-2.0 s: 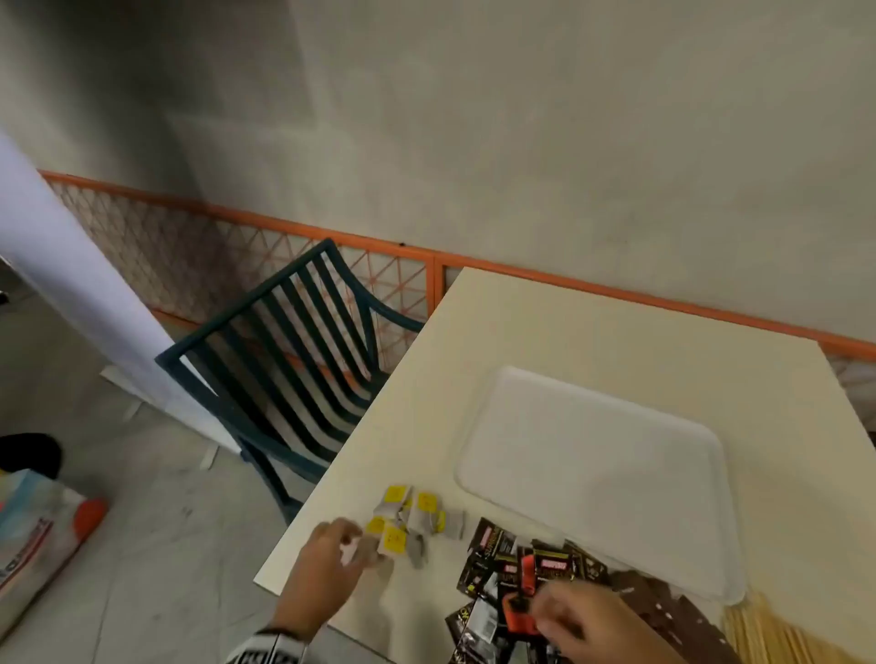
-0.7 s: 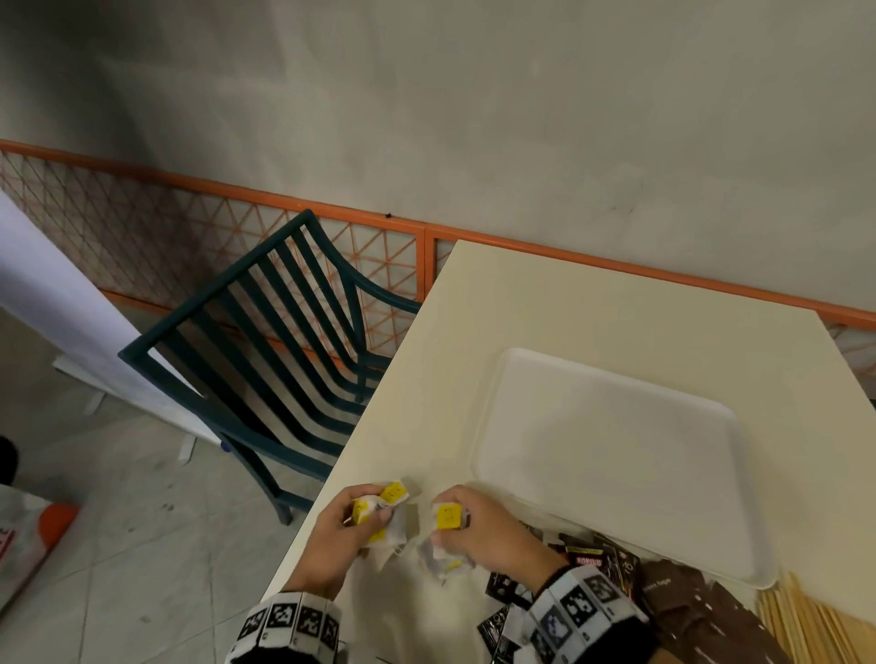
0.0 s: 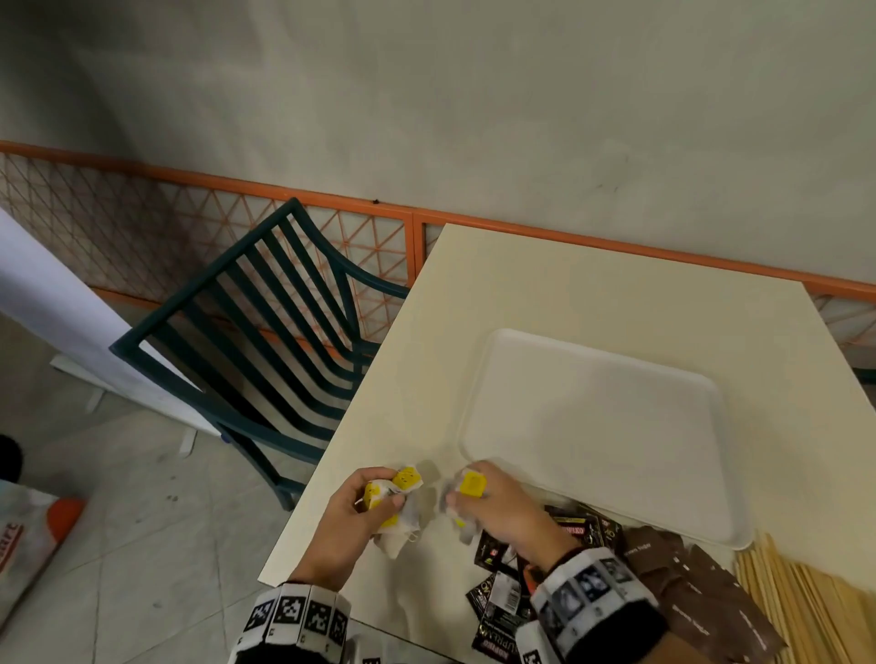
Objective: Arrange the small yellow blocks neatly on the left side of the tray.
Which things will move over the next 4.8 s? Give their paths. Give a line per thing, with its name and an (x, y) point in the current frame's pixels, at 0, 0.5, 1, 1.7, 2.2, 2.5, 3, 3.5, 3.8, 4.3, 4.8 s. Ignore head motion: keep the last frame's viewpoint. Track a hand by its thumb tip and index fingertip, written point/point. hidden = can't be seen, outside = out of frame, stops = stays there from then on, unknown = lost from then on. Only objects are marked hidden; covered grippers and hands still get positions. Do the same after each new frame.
bunch of yellow-tagged tea bags: (391, 504) (501, 475) (556, 459) (537, 421) (492, 402) (489, 396) (474, 383) (476, 389) (461, 389) (451, 382) (453, 396)
small bunch of yellow-tagged tea bags: (465, 497) (521, 473) (578, 465) (551, 433) hidden hidden hidden hidden hidden hidden hidden
yellow-tagged tea bag: hidden hidden hidden hidden hidden hidden hidden (498, 367) (507, 363) (515, 356) (508, 337)
left hand: (399, 500)/(397, 481) (502, 484)/(497, 452) (565, 456)/(544, 422) (522, 401)/(501, 385) (473, 385)/(496, 387) (481, 362)/(506, 381) (490, 358)/(486, 364) (495, 386)/(488, 370) (468, 389)/(472, 370) (465, 375)/(457, 369) (460, 396)/(460, 377)
right hand: (447, 492)/(454, 483) (505, 459)/(498, 455) (571, 447)/(531, 448) (541, 418)/(524, 408) (498, 387)/(482, 381) (476, 388)/(480, 379) (491, 395)/(498, 392) (502, 376)/(498, 378) (512, 372)/(510, 370) (532, 379)/(517, 367) (522, 367)/(505, 341)

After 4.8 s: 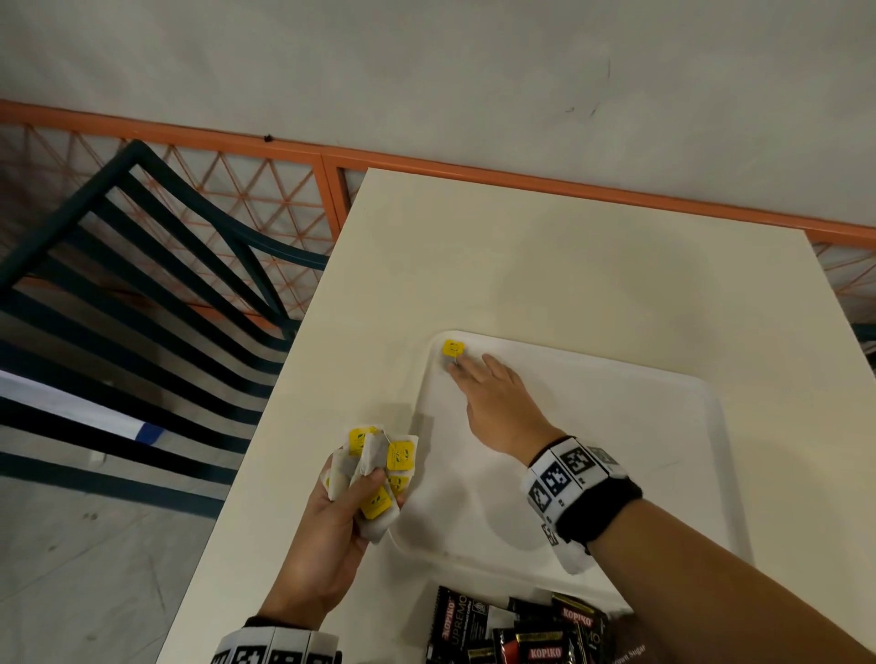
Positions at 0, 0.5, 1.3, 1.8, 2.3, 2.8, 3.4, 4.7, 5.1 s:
bunch of yellow-tagged tea bags: (372, 476) (385, 469) (381, 475) (386, 475) (389, 472) (407, 484) (377, 501) (346, 485) (335, 489)
yellow-tagged tea bag: hidden hidden (488, 401) (483, 370) (481, 358) stops
yellow-tagged tea bag: hidden hidden hidden hidden hidden (413, 440) (449, 414) (442, 420) (445, 401)
left hand: (382, 478)/(383, 441) (398, 464)/(400, 434) (395, 469)/(396, 437) (399, 467)/(402, 437) (399, 466)/(406, 435) (432, 477)/(430, 453) (398, 484)/(396, 460) (373, 474)/(372, 464) (349, 471)/(359, 459)
right hand: (473, 394)/(450, 355) (438, 395)/(431, 391) (493, 406)/(493, 372) (477, 412)/(472, 372) (489, 394)/(473, 365) (421, 443)/(421, 443) (456, 409)/(457, 406) (453, 444)/(439, 431) (448, 404)/(460, 400)

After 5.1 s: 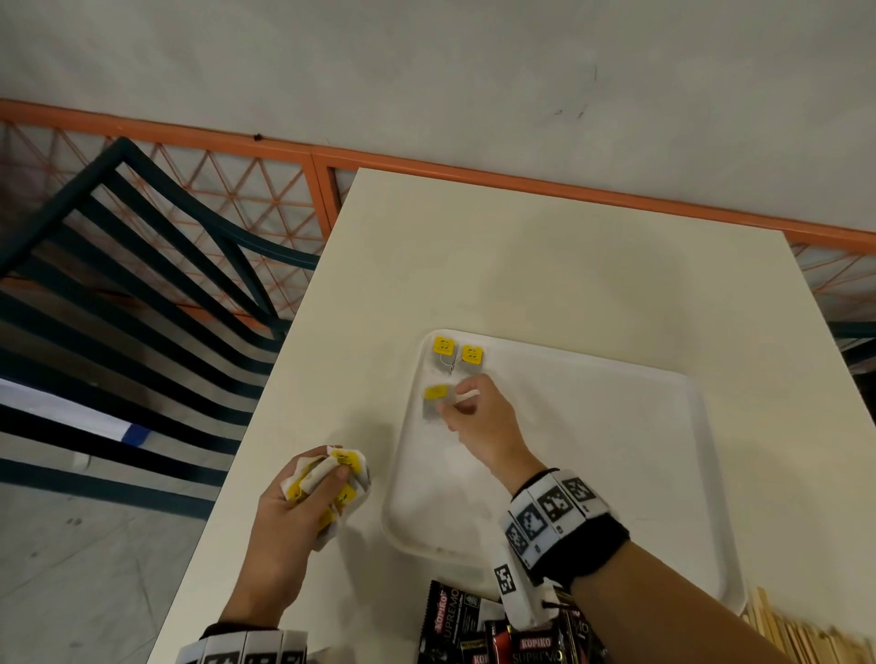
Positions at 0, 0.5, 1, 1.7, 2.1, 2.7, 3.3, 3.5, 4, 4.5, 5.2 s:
bunch of yellow-tagged tea bags: (328, 486) (340, 487) (355, 486) (359, 488) (364, 481) (374, 491) (335, 510) (343, 505) (340, 510) (344, 514) (342, 489)
yellow-tagged tea bag: hidden hidden hidden hidden hidden (409, 455) (449, 464) (448, 466) (424, 444) (420, 435) (421, 438)
left hand: (342, 469)/(352, 456) (349, 470)/(359, 454) (363, 464)/(380, 452) (374, 474)/(374, 442) (382, 470)/(376, 438) (394, 491)/(395, 445) (368, 505)/(357, 457) (364, 480)/(362, 457) (356, 491)/(359, 463) (385, 495)/(367, 469) (368, 483)/(369, 455)
right hand: (440, 402)/(452, 397) (462, 442)/(428, 402) (410, 438)/(400, 424) (462, 409)/(485, 398) (470, 398)/(498, 372) (417, 458)/(420, 458) (473, 460)/(454, 441) (457, 502)/(446, 492) (453, 485)/(427, 458) (442, 481)/(415, 468) (410, 507)/(419, 507)

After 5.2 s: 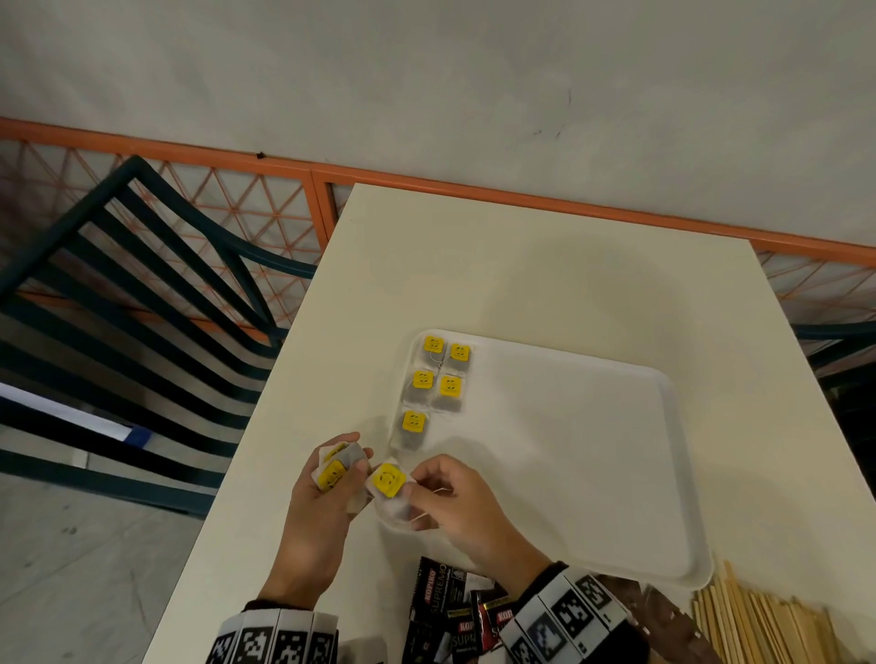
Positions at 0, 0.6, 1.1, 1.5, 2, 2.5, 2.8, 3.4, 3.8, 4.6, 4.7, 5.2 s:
bunch of yellow-tagged tea bags: (338, 468) (352, 469) (359, 472) (364, 477) (339, 493) (338, 503) (344, 502) hidden hidden hidden hidden hidden
yellow-tagged tea bag: (389, 485) (446, 432) stops
yellow-tagged tea bag: hidden hidden hidden hidden (391, 481) (407, 468) stops
yellow-tagged tea bag: hidden hidden hidden hidden hidden hidden hidden (413, 487) (392, 504) (438, 473) stops
yellow-tagged tea bag: hidden hidden hidden hidden hidden hidden hidden (349, 497) (355, 492) (405, 492) (407, 491) (418, 497)
left hand: (363, 464)/(363, 438) (362, 465)/(375, 452) (375, 466)/(381, 464) (391, 473)/(394, 465) (365, 478)/(372, 481) (357, 502)/(355, 472) (362, 505)/(360, 476) (370, 483)/(379, 491) (388, 492)/(398, 486) (408, 502)/(405, 495) (412, 500)/(408, 494) (420, 505)/(409, 468)
right hand: (401, 485)/(409, 485) (453, 443)/(454, 445) (449, 437)/(454, 456) (391, 464)/(380, 445) (398, 492)/(408, 487) (405, 480)/(421, 477) (405, 469)/(407, 476) (419, 489)/(414, 479) (411, 496)/(415, 489) (442, 477)/(458, 476) (441, 476)/(463, 470) (507, 509)/(511, 506)

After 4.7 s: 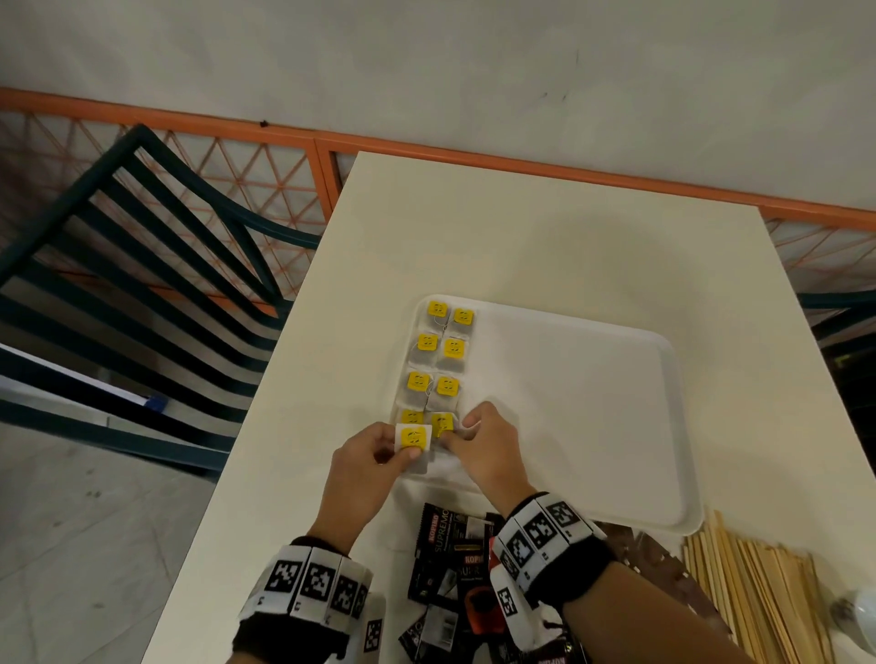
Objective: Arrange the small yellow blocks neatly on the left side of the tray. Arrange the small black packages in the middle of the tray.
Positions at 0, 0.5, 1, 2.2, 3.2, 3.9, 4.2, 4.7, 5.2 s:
bunch of black coffee sachets: (458, 579) (458, 579) outside outside outside outside outside outside (372, 617)
few black coffee sachets: hidden hidden hidden hidden (472, 582) (453, 561) (451, 552) (484, 492) (436, 482)
left hand: (417, 450)/(412, 444) (424, 456)/(413, 423) (449, 623)/(433, 569) (418, 534)/(464, 540) (400, 557)/(393, 503) (374, 558)/(364, 502) (373, 558)/(366, 505) (380, 527)/(372, 479) (393, 475)/(408, 443)
right hand: (445, 431)/(466, 426) (506, 455)/(510, 453) (515, 585)/(522, 514) (430, 560)/(423, 475) (479, 555)/(459, 520) (448, 636)/(437, 513) (460, 582)/(440, 519) (501, 489)/(491, 471) (428, 483)/(428, 458)

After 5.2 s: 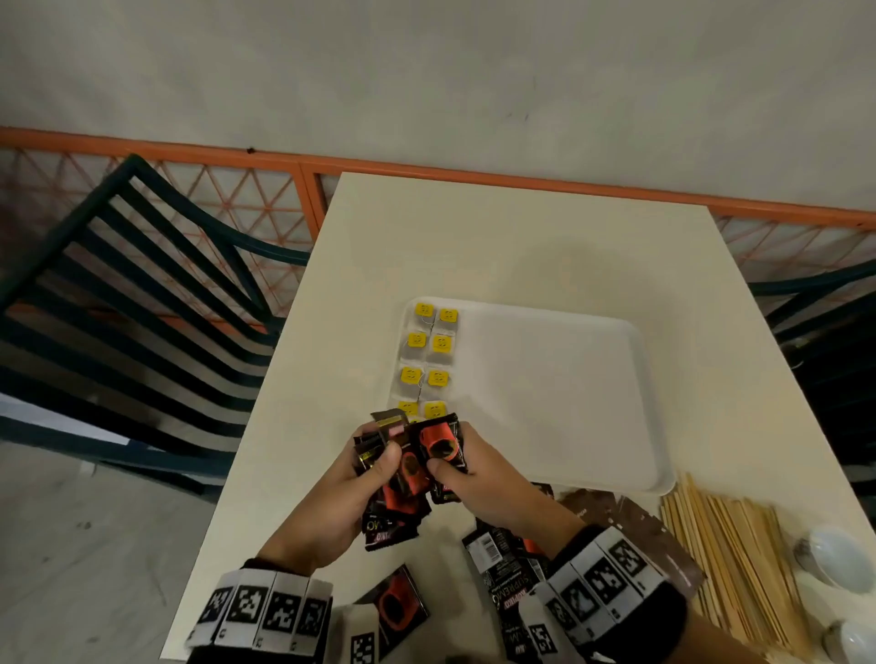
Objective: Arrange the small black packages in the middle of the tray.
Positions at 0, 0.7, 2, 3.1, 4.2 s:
bunch of black coffee sachets: (393, 482) (347, 489) (373, 424) (423, 397) (437, 391)
few black coffee sachets: (433, 455) (384, 448) hidden hidden hidden
black coffee sachet: hidden hidden (494, 318) (479, 299) (479, 299)
left hand: (394, 444)/(405, 422) (361, 475)/(371, 436) (402, 409)/(383, 396) (442, 385)/(434, 367) (456, 371)/(442, 365)
right hand: (426, 455)/(424, 435) (376, 459)/(380, 434) (499, 343)/(506, 339) (446, 378)/(445, 376) (468, 389)/(481, 386)

